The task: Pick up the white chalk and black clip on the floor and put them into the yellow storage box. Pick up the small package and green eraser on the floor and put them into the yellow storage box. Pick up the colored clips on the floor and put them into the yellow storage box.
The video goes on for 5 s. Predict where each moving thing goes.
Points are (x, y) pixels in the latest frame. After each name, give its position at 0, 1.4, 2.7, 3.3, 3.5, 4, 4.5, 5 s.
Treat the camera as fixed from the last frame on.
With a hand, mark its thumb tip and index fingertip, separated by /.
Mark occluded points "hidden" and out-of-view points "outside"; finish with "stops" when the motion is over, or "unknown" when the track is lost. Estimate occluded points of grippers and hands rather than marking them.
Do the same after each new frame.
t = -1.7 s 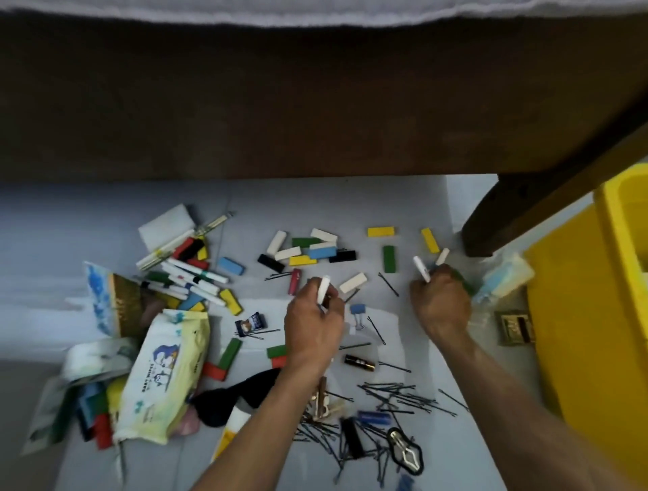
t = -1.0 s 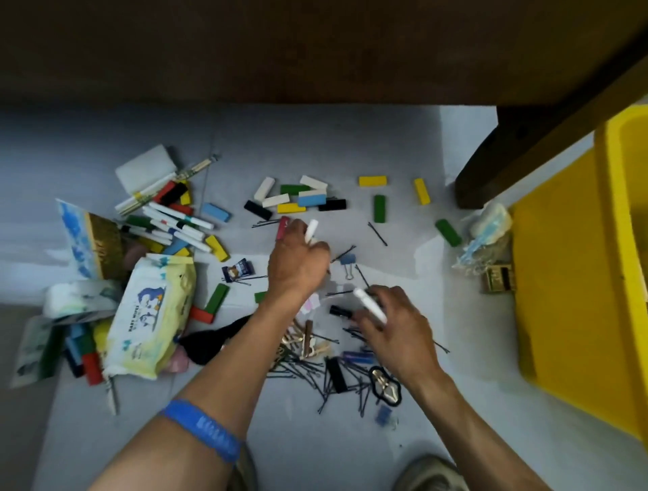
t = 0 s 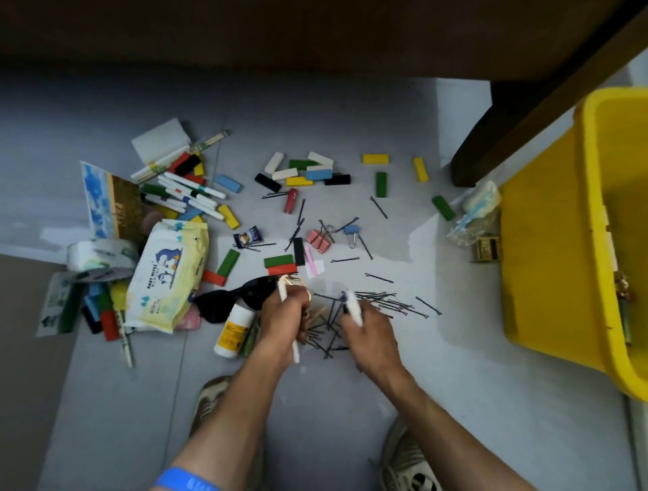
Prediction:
small clear plastic package: (476, 212) (477, 208) (381, 168) (377, 229) (382, 222) outside hidden hidden
green block: (443, 208) (443, 208) (405, 168) (430, 220) (441, 242) outside hidden hidden
green block: (381, 184) (381, 184) hidden hidden (405, 206) hidden hidden hidden
yellow block: (376, 159) (376, 159) hidden hidden (412, 217) hidden hidden hidden
yellow block: (420, 169) (420, 169) hidden hidden (430, 239) outside hidden hidden
left hand: (314, 298)/(316, 293) (482, 238)/(489, 211) (376, 180)/(375, 149) (391, 235)/(386, 234) (410, 236)/(404, 241) outside (378, 295)/(367, 280) (354, 310)/(358, 282)
right hand: (349, 313)/(349, 315) (452, 268)/(461, 260) (412, 178)/(420, 164) (402, 230)/(406, 223) (431, 244)/(426, 244) outside (450, 287)/(445, 273) (373, 320)/(378, 288)

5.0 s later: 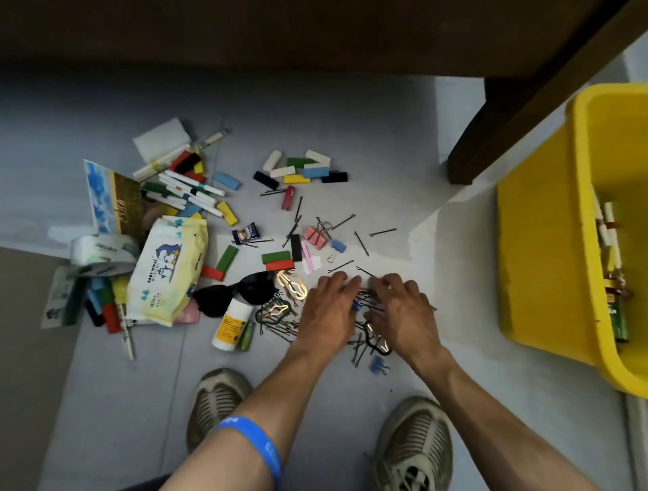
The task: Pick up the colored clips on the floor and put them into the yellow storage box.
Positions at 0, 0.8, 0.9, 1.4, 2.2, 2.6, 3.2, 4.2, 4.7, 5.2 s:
blue-purple small tube: hidden (337, 305) (341, 300) (326, 320) (310, 315) hidden hidden hidden hidden hidden
black hair clip: (377, 338) (379, 326) (379, 325) (381, 317) (310, 292) (274, 303) (261, 316) hidden hidden hidden
green block: (276, 256) (276, 256) (276, 256) (276, 256) (276, 256) (276, 256) (290, 256) (273, 316) (265, 317) (247, 330)
red block: (279, 265) (279, 265) (279, 265) (279, 265) (279, 265) (279, 265) (287, 266) (284, 307) (277, 304) (258, 316)
black block: (296, 248) (296, 248) (296, 248) (296, 248) (296, 248) (296, 248) (296, 248) (296, 248) (319, 254) hidden
pink binder clip: (315, 237) (315, 237) (315, 237) (315, 237) (315, 237) hidden hidden (323, 267) (265, 296) (244, 309)
blue binder clip: (338, 245) (338, 245) (338, 245) (338, 245) (338, 245) (338, 245) (338, 245) (306, 271) (288, 286) (267, 298)
pink hair clip: (309, 257) (309, 257) (309, 257) (309, 257) (309, 257) (312, 277) hidden (299, 279) (299, 279) (320, 280)
left hand: (351, 304)/(355, 276) (321, 273)/(347, 283) (326, 273)/(349, 282) (322, 290)/(337, 300) (306, 294)/(320, 295) (271, 294)/(284, 292) (258, 301)/(264, 282) (272, 279)/(287, 279) (259, 280)/(274, 276) (240, 293)/(254, 289)
right hand: (370, 315)/(376, 283) (347, 311)/(348, 315) (355, 313)/(353, 310) (371, 322)/(380, 321) (351, 270)/(357, 252) (311, 286)/(312, 257) (287, 266)/(285, 244) (311, 280)/(312, 263) (330, 262)/(321, 246) (287, 294)/(292, 267)

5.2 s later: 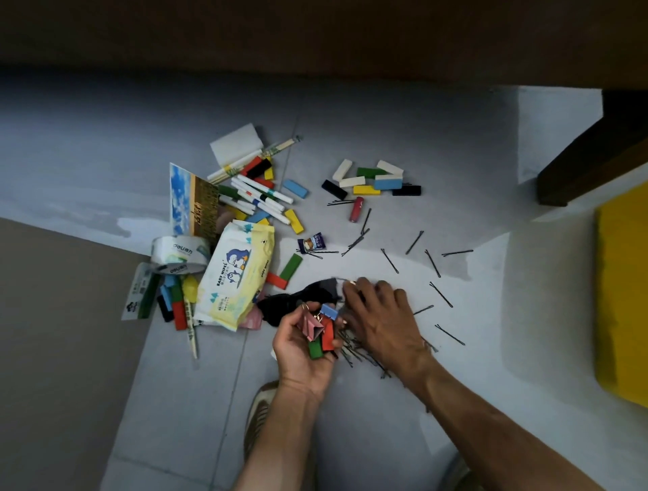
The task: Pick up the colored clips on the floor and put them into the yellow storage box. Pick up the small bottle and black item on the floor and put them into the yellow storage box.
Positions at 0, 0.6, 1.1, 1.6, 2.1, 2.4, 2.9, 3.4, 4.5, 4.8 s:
green block: (315, 347) (372, 331) hidden hidden hidden hidden hidden hidden hidden hidden
red block: (327, 334) (386, 321) hidden hidden hidden hidden hidden hidden hidden hidden
pink binder clip: (311, 324) (372, 309) hidden hidden hidden hidden hidden hidden hidden hidden
blue binder clip: (329, 312) (397, 297) hidden hidden hidden hidden hidden hidden hidden hidden
pink hair clip: (399, 304) (449, 312) outside hidden hidden hidden hidden hidden hidden hidden
gold hair clip: hidden (455, 268) outside hidden hidden hidden hidden hidden hidden hidden
small white bottle with yellow label: (291, 340) (291, 340) (291, 340) (291, 340) (302, 339) (275, 323) (299, 289) (261, 287) (257, 284) (241, 308)
black sunglasses: (299, 302) (299, 302) (299, 302) (299, 302) (299, 302) (299, 302) (291, 294) (284, 287) (281, 286) (266, 310)
blue binder clip: (445, 398) (445, 398) (445, 398) (445, 398) (420, 393) (353, 369) (319, 353) (268, 331) stops
small red tube: (356, 210) (356, 210) (356, 210) (356, 210) (356, 210) (356, 210) (356, 210) (356, 210) (353, 218) (357, 239)
left hand: (310, 308)/(325, 305) (379, 287)/(396, 284) outside (430, 345)/(438, 338) (316, 345)/(291, 327) (292, 329)/(264, 319) (309, 299)/(290, 286) (278, 295)/(265, 282) (277, 290)/(262, 277) (262, 311)/(250, 301)
right hand: (351, 310)/(357, 282) (448, 266)/(441, 268) outside (501, 370)/(491, 359) (424, 398)/(413, 387) (364, 342)/(356, 333) (320, 295)/(308, 278) (327, 261)/(306, 242) (352, 217)/(351, 190) (345, 247)/(348, 239)

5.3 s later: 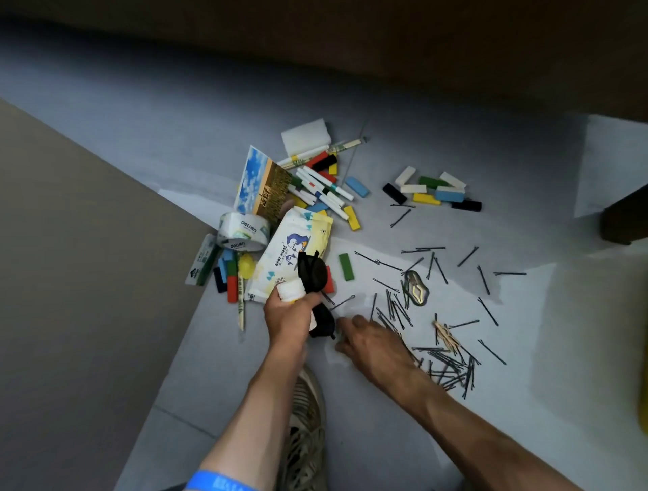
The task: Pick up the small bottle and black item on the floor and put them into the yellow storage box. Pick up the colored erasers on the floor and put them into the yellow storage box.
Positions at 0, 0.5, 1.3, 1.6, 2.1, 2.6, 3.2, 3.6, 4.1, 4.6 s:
small white bottle with yellow label: (293, 294) (297, 301) outside hidden hidden hidden hidden hidden hidden hidden
black sunglasses: (317, 295) (321, 302) outside hidden hidden hidden hidden hidden hidden hidden
black block: (395, 193) (395, 193) (395, 193) (395, 193) (395, 193) (395, 193) (395, 217) hidden hidden hidden
black block: (467, 206) (467, 206) (467, 206) (467, 206) (467, 206) (467, 206) (463, 226) (473, 206) (476, 204) (479, 202)
blue block: (450, 195) (450, 195) (450, 195) (450, 195) (450, 195) (450, 195) (450, 195) (450, 195) (437, 207) (470, 201)
left hand: (320, 298)/(306, 287) (325, 303)/(309, 291) outside outside (478, 316)/(488, 315) (410, 218)/(410, 205) (399, 219)/(397, 210) (407, 156)/(406, 173) (380, 173)/(382, 172) (407, 181)/(394, 188)
right hand: (338, 341)/(340, 324) (353, 334)/(349, 323) outside outside outside (490, 245)/(486, 234) (458, 228)/(469, 223) (465, 209)/(466, 208) (440, 212)/(442, 198) (468, 185)/(463, 181)

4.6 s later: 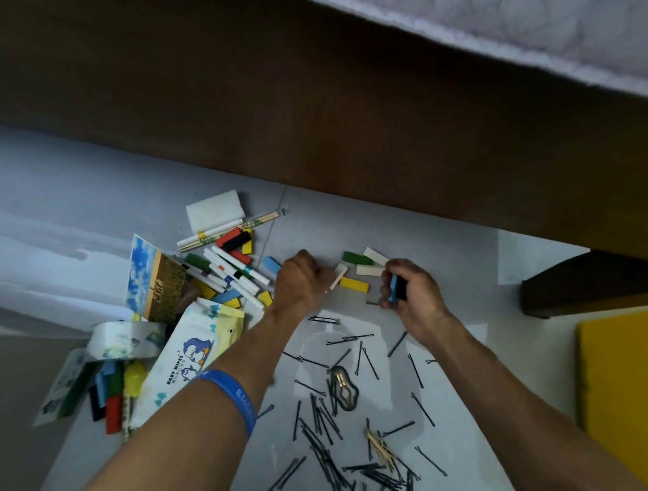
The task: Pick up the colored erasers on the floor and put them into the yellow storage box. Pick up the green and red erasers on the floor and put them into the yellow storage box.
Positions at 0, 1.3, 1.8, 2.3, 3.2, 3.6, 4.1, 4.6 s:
black block: (402, 289) hidden hidden (485, 401) hidden hidden hidden hidden
blue block: (393, 288) hidden hidden (468, 405) hidden hidden hidden hidden
white block: (337, 276) (345, 311) (373, 321) (410, 334) hidden hidden hidden hidden
white block: (376, 256) (378, 274) (380, 282) (471, 384) hidden hidden hidden hidden
white block: (370, 270) hidden hidden (497, 378) hidden hidden hidden hidden
yellow block: (354, 284) (354, 284) (374, 340) (420, 320) hidden hidden hidden hidden
green block: (356, 258) (356, 258) (372, 282) (495, 366) hidden hidden hidden hidden
red block: (239, 388) (239, 388) (239, 388) (239, 388) (239, 388) (239, 388) (239, 388) (270, 404)
dark metallic hair clip: (343, 388) (343, 388) (343, 388) (343, 388) (343, 388) (343, 388) (343, 388) (375, 404)
left hand: (328, 262)/(316, 269) (345, 315)/(341, 323) (357, 341)/(355, 318) (428, 338)/(441, 365) outside (376, 479)/(389, 477) (281, 421)/(276, 400) (272, 376)/(263, 350)
right hand: (390, 269)/(383, 266) (374, 273)/(380, 266) (374, 288)/(383, 289) (490, 350)/(477, 361) outside outside (353, 430)/(351, 397) (361, 413)/(359, 405)

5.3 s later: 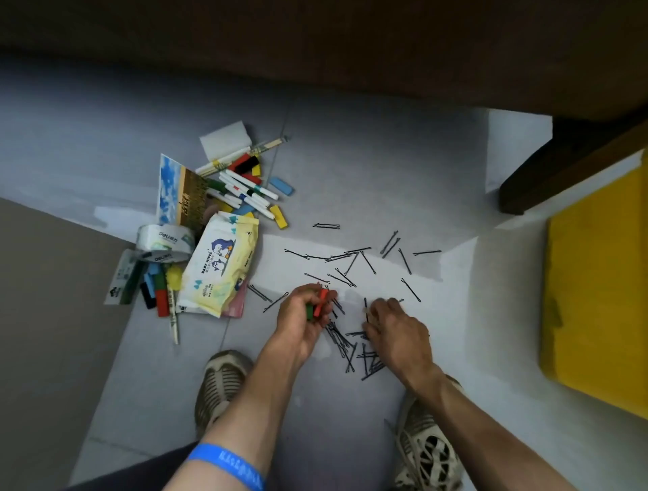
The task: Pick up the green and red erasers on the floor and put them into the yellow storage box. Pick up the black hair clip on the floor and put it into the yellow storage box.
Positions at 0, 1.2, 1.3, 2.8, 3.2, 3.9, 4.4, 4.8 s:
bunch of black bobby pins: (352, 334) (352, 334) (352, 334) (357, 323) (360, 320) (355, 311) (353, 291) (351, 295)
left hand: (320, 305)/(322, 291) (353, 273)/(349, 259) (302, 288)/(286, 274) (326, 303)/(316, 288) (345, 307)/(337, 291) (338, 410)/(342, 411) (315, 292)/(309, 269) (343, 335)/(329, 303)
right hand: (368, 318)/(377, 316) (437, 290)/(436, 273) (423, 283)/(430, 258) (376, 288)/(378, 291) (381, 312)/(376, 312) (370, 392)/(366, 395) (372, 273)/(366, 247) (348, 249)/(327, 220)

